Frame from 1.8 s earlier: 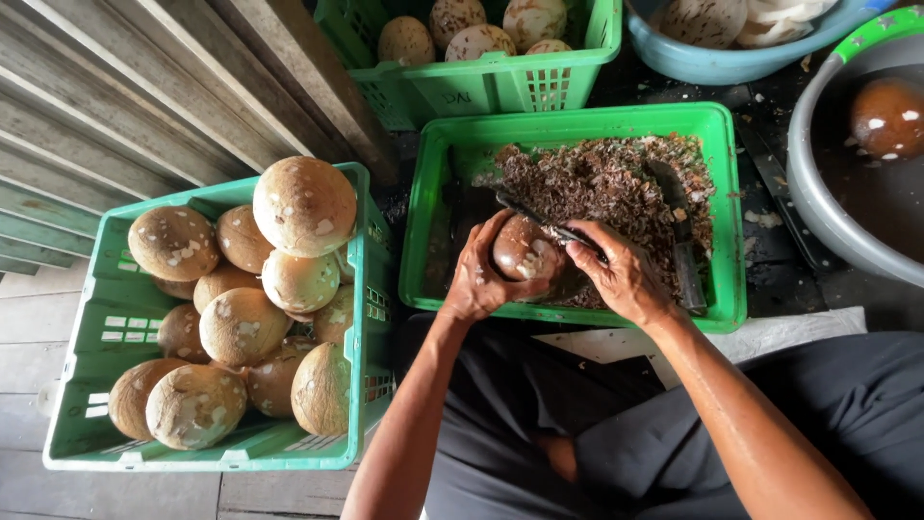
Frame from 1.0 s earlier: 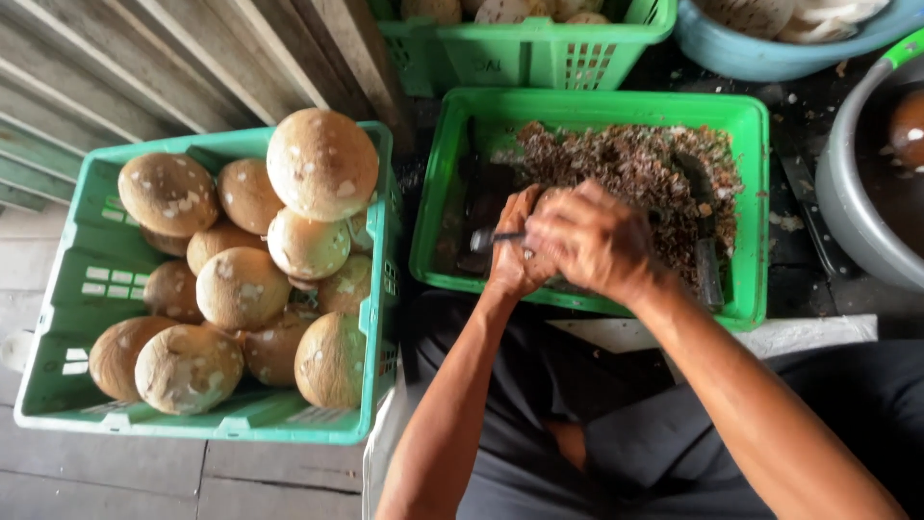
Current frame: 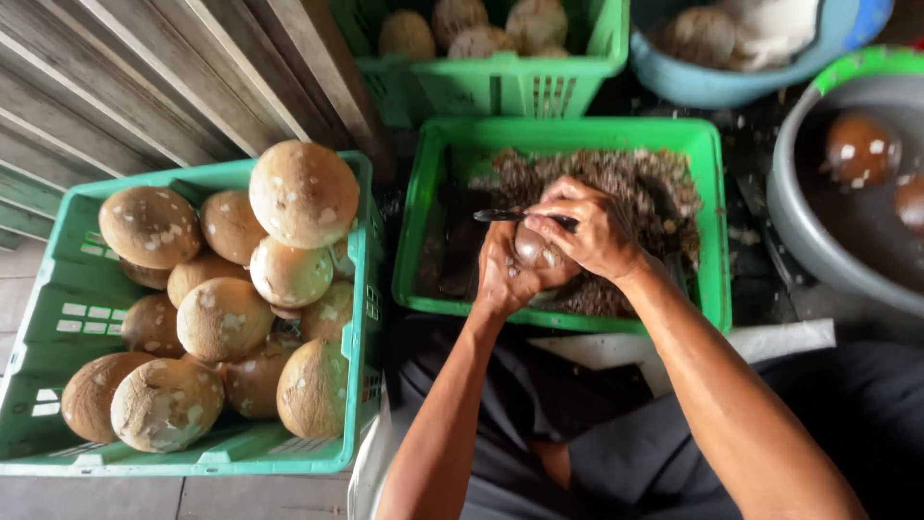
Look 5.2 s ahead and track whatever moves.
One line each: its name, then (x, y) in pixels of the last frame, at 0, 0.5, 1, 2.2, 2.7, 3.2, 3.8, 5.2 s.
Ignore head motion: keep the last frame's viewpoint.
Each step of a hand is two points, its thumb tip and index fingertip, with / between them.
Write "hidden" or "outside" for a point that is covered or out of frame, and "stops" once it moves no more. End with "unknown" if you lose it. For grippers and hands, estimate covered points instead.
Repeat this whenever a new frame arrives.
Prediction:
brown shelled coconut: (543, 251) (552, 253) (550, 254) (548, 263) (557, 238) (555, 252) (562, 245) (562, 249)
dark metal peeler: (520, 217) (540, 211) (520, 210) hidden (603, 232) (559, 214) (550, 204) hidden
left hand: (572, 267)/(538, 216) (577, 281)/(535, 219) (576, 277)/(536, 228) (555, 268)/(537, 230) (575, 251)/(538, 197) (574, 274)/(538, 212) (588, 279)/(542, 210) (593, 278)/(541, 211)
right hand: (529, 219)/(526, 216) (546, 216)/(547, 214) (536, 217)/(536, 214) (554, 244)/(558, 242) (591, 216)/(585, 217) (558, 221)/(563, 219) (565, 209)/(561, 205) (572, 227)/(564, 227)

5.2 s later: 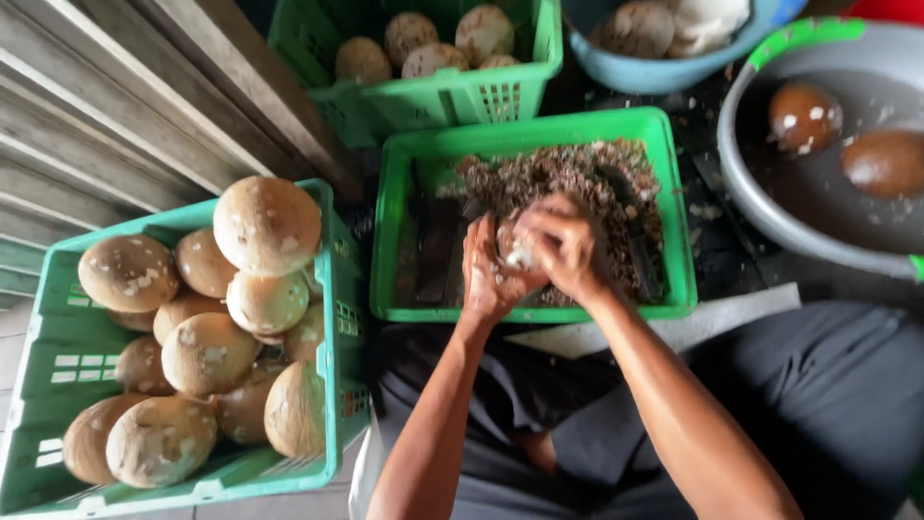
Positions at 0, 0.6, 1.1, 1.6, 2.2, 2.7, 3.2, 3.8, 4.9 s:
dark metal peeler: hidden (540, 211) (545, 202) (491, 237) (520, 221) (543, 209) (558, 209) hidden (549, 202)
left hand: (551, 274)/(496, 214) (555, 272)/(495, 210) (549, 277)/(494, 211) (553, 279)/(505, 214) (545, 282)/(509, 217) (552, 282)/(506, 217) (534, 298)/(503, 211) (555, 285)/(500, 212) (553, 285)/(500, 209)
right hand: (523, 227)/(517, 227) (537, 213)/(538, 210) (544, 207)/(545, 205) (494, 235)/(489, 234) (525, 216)/(521, 208) (535, 215)/(538, 212) (559, 216)/(556, 215) (527, 221)/(525, 218) (548, 209)/(544, 210)

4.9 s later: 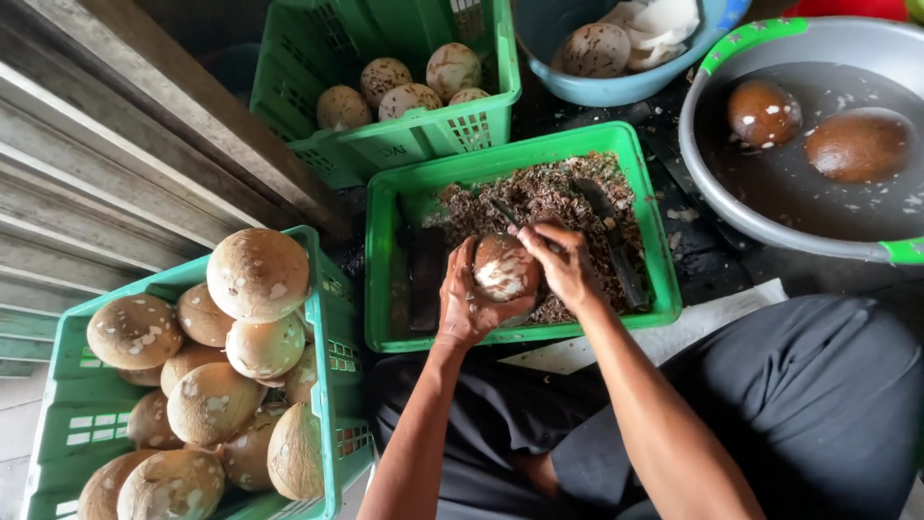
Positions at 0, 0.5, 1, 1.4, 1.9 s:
dark metal peeler: (521, 227) (511, 235) (467, 256) (526, 240) (528, 241)
left hand: (531, 306)/(475, 238) (530, 308)/(479, 236) (536, 298)/(480, 228) (539, 302)/(477, 244) (540, 287)/(464, 252)
right hand: (520, 233)/(519, 235) (509, 243)/(509, 240) (478, 262)/(476, 253) (515, 245)/(520, 241) (536, 259)/(531, 246)

